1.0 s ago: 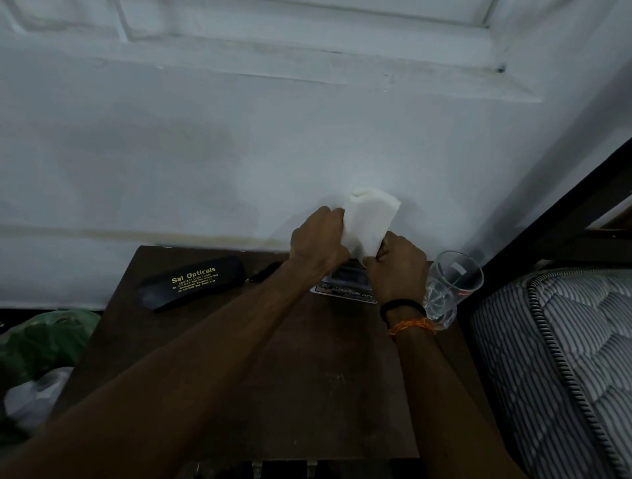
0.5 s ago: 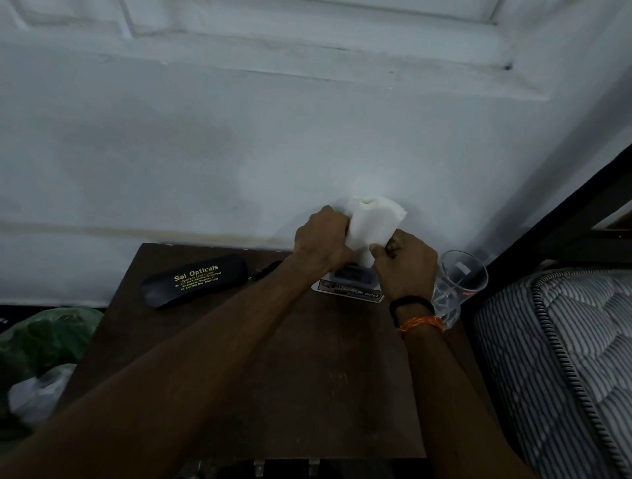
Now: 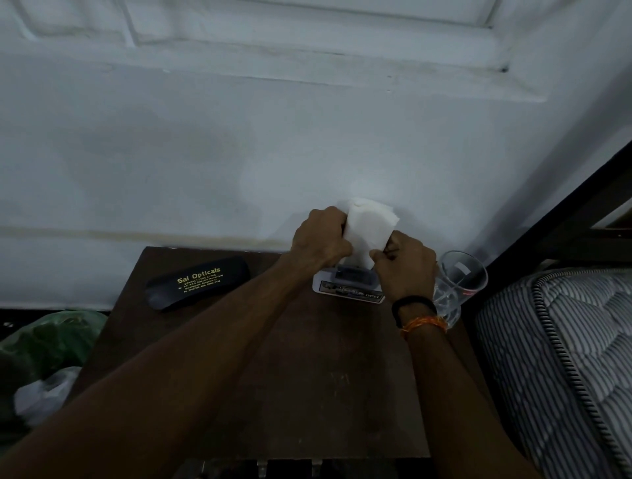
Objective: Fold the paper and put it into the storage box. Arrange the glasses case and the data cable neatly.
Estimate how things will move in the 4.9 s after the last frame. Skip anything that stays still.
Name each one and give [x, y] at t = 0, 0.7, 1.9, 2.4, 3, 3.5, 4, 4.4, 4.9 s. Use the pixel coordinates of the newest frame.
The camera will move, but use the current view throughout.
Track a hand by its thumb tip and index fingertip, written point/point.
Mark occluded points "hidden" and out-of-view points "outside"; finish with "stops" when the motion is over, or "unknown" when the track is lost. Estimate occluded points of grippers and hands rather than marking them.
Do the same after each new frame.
folded white paper napkin: [368, 232] [364, 239] [360, 247] stops
black glasses case: [199, 282] [199, 282] [199, 282] [199, 282] [197, 274] [184, 265] stops
coiled black data cable: [273, 274] [273, 274] [273, 274] [273, 274] [272, 276] [267, 271] [268, 268] [260, 270] [269, 271]
left hand: [355, 253]/[345, 236] [356, 250]/[349, 231] [347, 278]/[329, 238] [249, 266]/[246, 237] [192, 299]/[194, 258] [172, 286]/[184, 249] [172, 285]/[183, 249] [193, 287]/[192, 239] [373, 350]/[375, 333]
right hand: [376, 249]/[382, 250] [372, 245]/[381, 254] [369, 279]/[380, 288] [317, 281]/[321, 283] [269, 292]/[274, 275] [259, 281]/[261, 268] [257, 280]/[261, 267] [253, 269]/[256, 258] [431, 287]/[429, 308]

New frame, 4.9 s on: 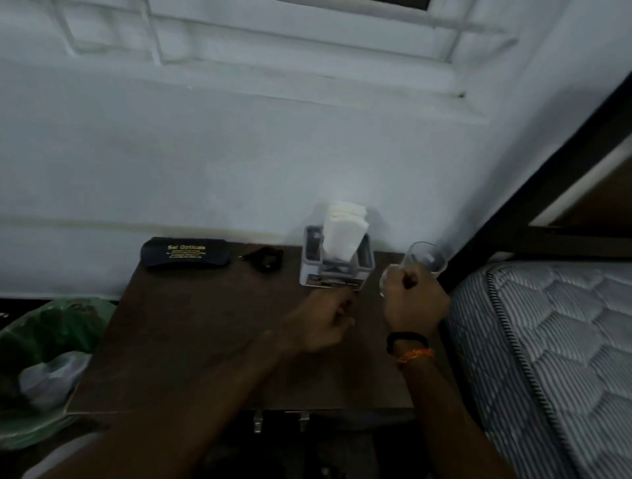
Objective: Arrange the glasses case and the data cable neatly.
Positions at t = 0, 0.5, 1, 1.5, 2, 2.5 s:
clear drinking glass: [421, 265] [416, 270] [407, 260] [405, 255] stops
round cut-glass coaster: [391, 278] [405, 289] [398, 279] [397, 275] stops
left hand: [352, 320]/[354, 307] [399, 328]/[389, 285] [395, 322]/[387, 278] [395, 319]/[389, 276] [394, 315]/[391, 276] [389, 319]/[390, 275]
right hand: [398, 266]/[397, 283] [397, 306]/[411, 297] [393, 291]/[404, 277] [394, 285]/[406, 267] [396, 285]/[407, 270] [393, 274]/[407, 265]

